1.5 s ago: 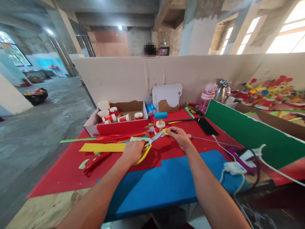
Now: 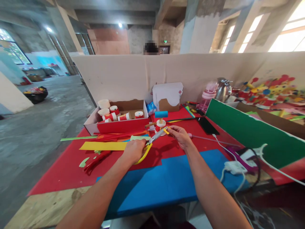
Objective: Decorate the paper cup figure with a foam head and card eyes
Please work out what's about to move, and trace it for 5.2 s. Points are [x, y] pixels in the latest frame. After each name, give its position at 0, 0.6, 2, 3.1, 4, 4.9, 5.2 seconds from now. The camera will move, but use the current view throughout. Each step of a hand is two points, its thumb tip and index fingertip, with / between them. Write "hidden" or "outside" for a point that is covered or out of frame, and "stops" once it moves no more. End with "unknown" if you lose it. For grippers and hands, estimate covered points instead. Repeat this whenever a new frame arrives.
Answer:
yellow-handled scissors: [150, 142] [150, 143] [149, 143] [144, 141] [148, 134] [151, 141] [151, 141]
small yellow foam piece: [166, 130] [167, 131] [166, 132] [153, 140] [168, 127] stops
left hand: [145, 146]/[144, 146] [145, 146]/[143, 146] [144, 147]/[143, 147] [153, 140]/[147, 138] [146, 141]/[145, 137] [145, 145]/[146, 143] [145, 145]/[146, 144]
right hand: [167, 129]/[166, 130] [166, 130]/[165, 131] [166, 131]/[166, 132] [153, 137]/[153, 139] [168, 126]/[169, 127] [166, 128]/[167, 128] [166, 128]/[167, 128]

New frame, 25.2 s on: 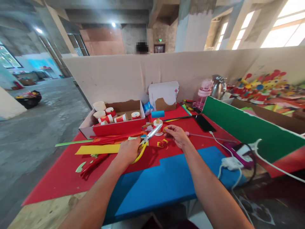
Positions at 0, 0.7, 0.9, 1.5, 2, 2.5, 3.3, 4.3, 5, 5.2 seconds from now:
yellow-handled scissors: [145, 140] [147, 143] [147, 142] [147, 143] [147, 143] [147, 143] [138, 138] [144, 135] [149, 141] [149, 140]
small yellow foam piece: [165, 130] [165, 130] [164, 130] [165, 130] [165, 129] [165, 130] [151, 144] [161, 128] [165, 126] [164, 126]
left hand: [139, 146]/[139, 144] [141, 148]/[141, 145] [141, 147]/[141, 145] [141, 147]/[141, 146] [140, 148]/[142, 147] [140, 148]/[142, 147] [151, 142]/[145, 142] [144, 142]/[143, 138] [144, 146]/[144, 143] [145, 146]/[144, 143]
right hand: [164, 129]/[166, 129] [164, 131]/[164, 130] [164, 131]/[164, 130] [163, 131]/[163, 130] [164, 132]/[163, 131] [164, 132]/[164, 131] [150, 145]/[148, 136] [160, 129]/[163, 129] [164, 128]/[167, 128] [164, 128]/[166, 128]

